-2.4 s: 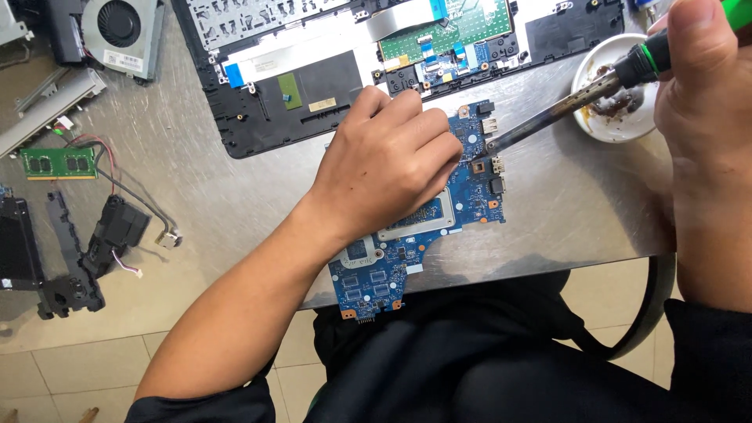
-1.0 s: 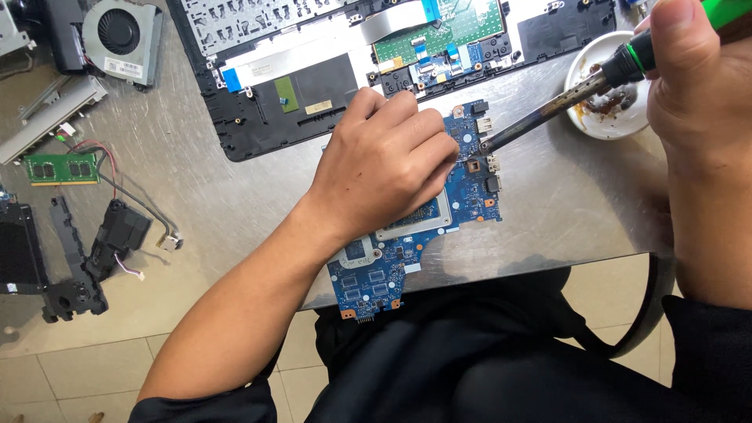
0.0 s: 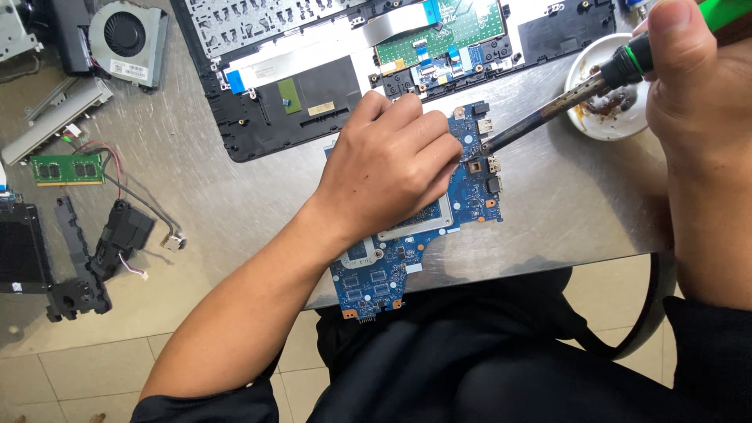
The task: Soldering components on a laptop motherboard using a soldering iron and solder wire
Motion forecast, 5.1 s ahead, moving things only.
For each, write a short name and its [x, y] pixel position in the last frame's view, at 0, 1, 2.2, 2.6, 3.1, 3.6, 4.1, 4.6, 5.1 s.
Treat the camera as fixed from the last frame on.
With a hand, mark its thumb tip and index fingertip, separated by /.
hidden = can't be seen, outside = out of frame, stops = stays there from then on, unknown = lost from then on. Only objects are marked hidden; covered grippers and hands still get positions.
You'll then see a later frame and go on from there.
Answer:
green-handled soldering iron: [604, 79] [604, 76] [603, 72] [602, 70] [606, 69] [623, 56] [656, 38] [680, 9] [610, 48]
yellow solder wire spool: hidden hidden hidden hidden hidden [376, 133] [336, 104] [184, 142] [236, 242]
left hand: [454, 145]/[436, 153] [454, 142]/[434, 157] [453, 140]/[434, 158] [452, 140]/[434, 158] [461, 141]/[453, 116] [434, 131]/[268, 96] [373, 120]/[314, 60] [195, 127]/[158, 114] [253, 249]/[242, 232]
right hand: [676, 3]/[647, 44] [677, 1]/[648, 47] outside/[649, 36] outside/[652, 39] outside/[679, 14] outside outside/[698, 4] outside outside

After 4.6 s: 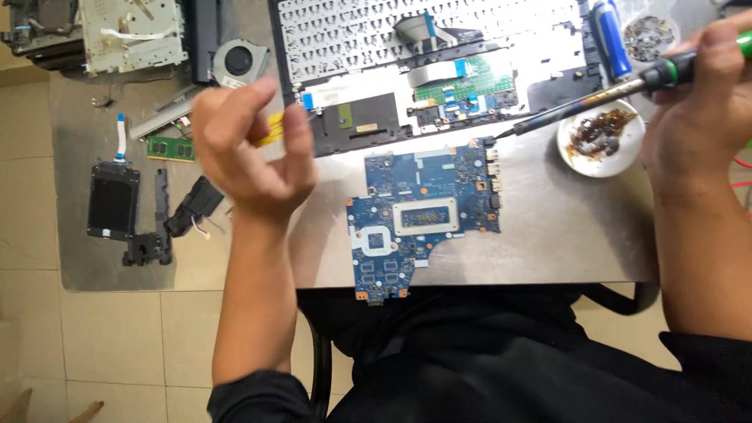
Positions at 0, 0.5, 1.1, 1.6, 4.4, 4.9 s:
green-handled soldering iron: [645, 81] [590, 104] [575, 110] [631, 59] [631, 140] [633, 141]
blue laptop motherboard: [419, 213] [419, 213] [419, 213] [420, 216] [423, 228] [424, 231]
yellow solder wire spool: [269, 129] [279, 222] [266, 214] stops
left hand: [292, 108]/[278, 94] [297, 218]/[292, 202] [347, 307]/[332, 301] [357, 305]/[330, 281] [381, 293]/[384, 277] [381, 295]/[382, 279]
right hand: [722, 31]/[706, 46] [633, 41]/[679, 42] [606, 50]/[653, 54] outside/[700, 48] [641, 132]/[647, 111] unknown

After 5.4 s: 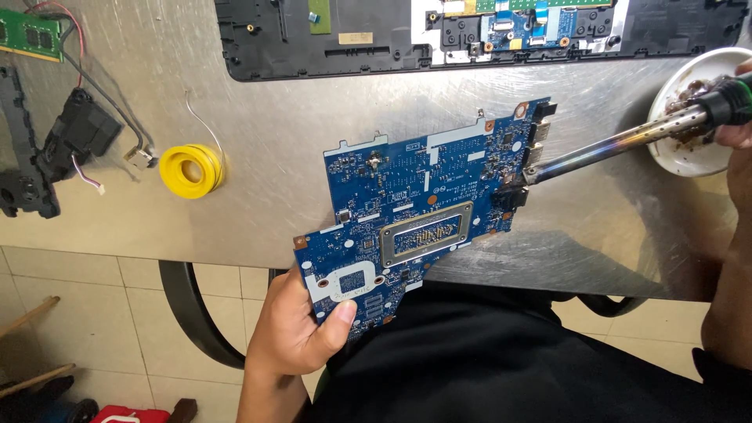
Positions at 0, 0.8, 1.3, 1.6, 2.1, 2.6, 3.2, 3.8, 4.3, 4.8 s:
blue laptop motherboard: [419, 221] [419, 219] [416, 218] [417, 217] [417, 217] [416, 215] [416, 215] [414, 214] [410, 215] [404, 211]
left hand: [349, 305]/[353, 268] [350, 307]/[354, 267] [349, 303]/[354, 264] [349, 303]/[354, 264] [349, 303]/[357, 263] [350, 302]/[355, 260] [350, 303]/[353, 259] [349, 303]/[353, 255] [350, 303]/[348, 247] [344, 282]/[322, 244]
right hand: [713, 117]/[742, 72] [734, 103]/[749, 64] [736, 120]/outside [731, 113]/[750, 63] [735, 97]/[746, 64] outside outside outside outside outside

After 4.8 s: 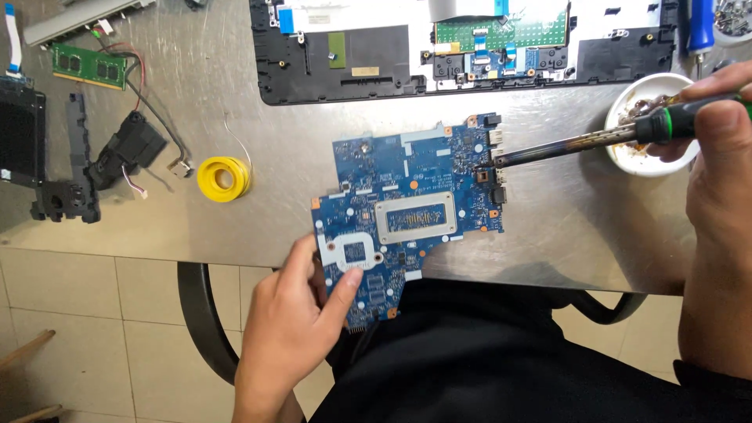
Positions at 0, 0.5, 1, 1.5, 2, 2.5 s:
green-handled soldering iron: [637, 129] [669, 176] [667, 202] [654, 192] [715, 138] [663, 159]
blue laptop motherboard: [407, 211] [411, 206] [433, 218] [491, 241] [488, 230] [460, 180]
left hand: [354, 273]/[334, 243] [404, 236]/[403, 163] [456, 252]/[445, 176] [455, 265]/[445, 209] [448, 190]/[433, 120] [411, 172]/[405, 84]
right hand: [722, 107]/[701, 87] [722, 201]/[733, 167] [713, 227]/outside [707, 221]/outside outside [673, 163]/[690, 153]

